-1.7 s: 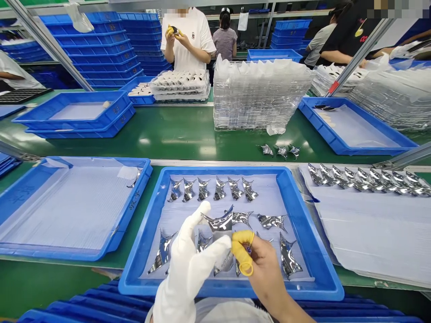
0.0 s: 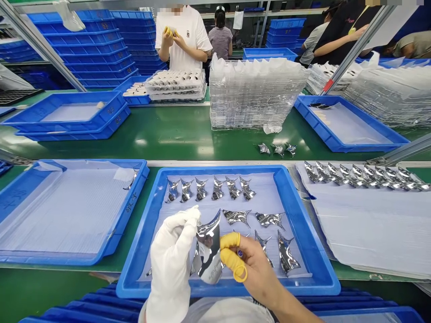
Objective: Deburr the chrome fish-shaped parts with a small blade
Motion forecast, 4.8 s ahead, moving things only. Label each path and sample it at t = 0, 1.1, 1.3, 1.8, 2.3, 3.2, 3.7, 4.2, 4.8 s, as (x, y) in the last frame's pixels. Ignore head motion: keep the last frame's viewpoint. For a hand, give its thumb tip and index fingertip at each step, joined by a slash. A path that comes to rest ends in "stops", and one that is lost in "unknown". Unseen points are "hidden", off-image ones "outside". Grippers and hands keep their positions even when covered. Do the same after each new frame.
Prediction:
chrome fish-shaped part: (209, 247) (212, 254) (213, 254) (215, 238) (214, 249) (215, 251) (217, 246) (215, 241) (222, 233)
small thin deburring blade: hidden (234, 286) (233, 285) (233, 281) (233, 277) hidden hidden (237, 273) hidden
left hand: (192, 220)/(190, 216) (204, 217)/(199, 218) (207, 215)/(201, 215) (213, 229)/(205, 207) (211, 219)/(203, 213) unknown
right hand: (215, 250)/(222, 261) (222, 236)/(223, 251) (222, 234)/(221, 248) (221, 238)/(226, 247) (219, 236)/(225, 246) (218, 233)/(228, 245) (219, 225)/(227, 240) (223, 239)/(226, 250) (221, 248)/(235, 262)

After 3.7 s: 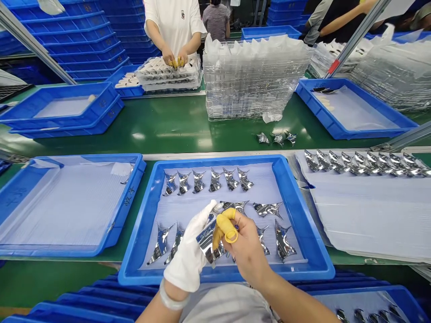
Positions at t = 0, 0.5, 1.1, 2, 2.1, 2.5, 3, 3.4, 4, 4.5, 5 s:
chrome fish-shaped part: (209, 238) (208, 233) (214, 225) (222, 214) (222, 213) (222, 218) (225, 218) (225, 209) stops
right hand: (211, 217)/(220, 231) (214, 230)/(219, 241) (213, 240)/(228, 252) (223, 220)/(231, 227) (223, 220)/(230, 226) (225, 215)/(232, 223) (225, 211)/(234, 218) (227, 206)/(234, 216) (231, 203)/(234, 216) (230, 201)/(234, 212) (231, 199)/(237, 212)

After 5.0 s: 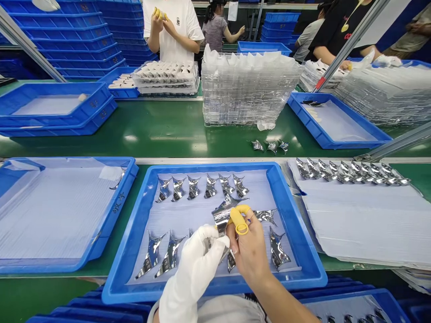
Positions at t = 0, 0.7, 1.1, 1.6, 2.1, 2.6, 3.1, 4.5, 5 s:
chrome fish-shaped part: (224, 216) (222, 223) (223, 220) (222, 223) (205, 223) (200, 233) (197, 249) (209, 240) (216, 228)
small thin deburring blade: hidden (224, 259) (224, 258) (226, 268) (226, 270) (226, 272) (226, 274) hidden hidden
right hand: (229, 207)/(235, 220) (228, 209)/(230, 222) (228, 208)/(231, 221) (226, 215)/(233, 227) (215, 245)/(215, 256) (222, 241)/(216, 255) (219, 235)/(219, 244) (213, 233)/(220, 243) (219, 235)/(225, 243)

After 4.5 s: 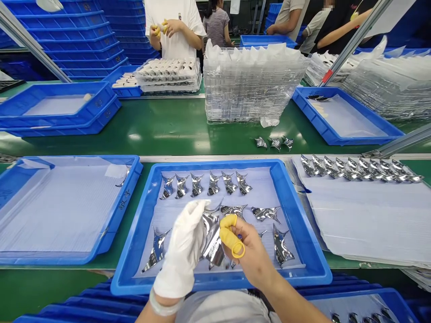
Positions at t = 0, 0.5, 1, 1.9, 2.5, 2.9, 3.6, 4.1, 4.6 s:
chrome fish-shaped part: (211, 235) (217, 225) (212, 234) (256, 181) stops
chrome fish-shaped part: (233, 211) (233, 211) (233, 211) (233, 211) (226, 212) (210, 214) (204, 224) (218, 221) (216, 218)
small thin deburring blade: hidden hidden hidden (283, 198) (265, 213) (244, 232) (240, 238) (238, 242) (238, 242)
left hand: (198, 207)/(200, 203) (204, 229)/(204, 220) (202, 216)/(198, 212) (193, 209)/(190, 202) (201, 205)/(204, 205) (214, 220)/(209, 204) (191, 215)/(195, 208) (206, 237)/(209, 225) (206, 235)/(208, 222)
right hand: (215, 229)/(223, 239) (222, 232)/(228, 239) (221, 233)/(224, 242) (252, 188)/(256, 184) (236, 207)/(232, 209) (229, 221)/(222, 219) (224, 242)/(213, 238) (224, 233)/(219, 247) (222, 236)/(229, 254)

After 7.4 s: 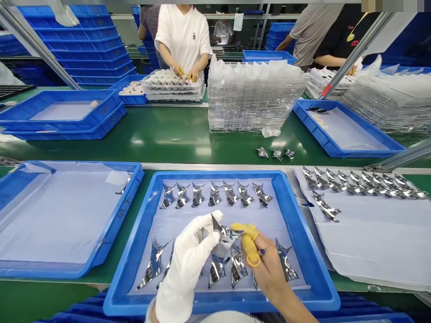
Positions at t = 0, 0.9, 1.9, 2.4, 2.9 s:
chrome fish-shaped part: (226, 235) (240, 240) (225, 260) (222, 258) (213, 257)
small thin deburring blade: hidden (248, 260) (243, 286) (252, 258) (248, 259)
left hand: (218, 230)/(216, 215) (217, 256)/(226, 240) (211, 226)/(207, 222) (212, 224)/(204, 215) (206, 225)/(201, 210)

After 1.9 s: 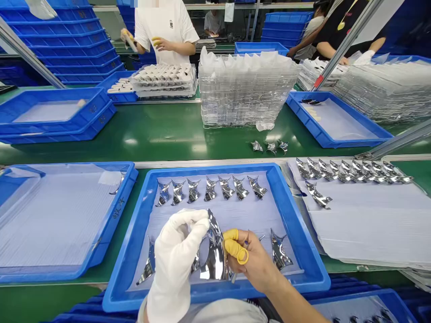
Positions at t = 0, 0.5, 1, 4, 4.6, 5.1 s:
chrome fish-shaped part: (214, 249) (212, 245) (205, 245) (210, 241) (217, 239) (215, 237)
small thin deburring blade: (235, 274) (244, 247) (239, 247) (241, 248) (246, 253) (240, 244)
left hand: (204, 219)/(199, 215) (204, 216)/(197, 209) (197, 218)/(194, 204) (202, 216)/(206, 208) (205, 238)/(199, 227) (199, 226)/(202, 217)
right hand: (223, 242)/(227, 254) (222, 243)/(224, 251) (215, 243)/(218, 253) (216, 239)/(223, 251) (223, 247)/(232, 264) (231, 253)/(214, 252)

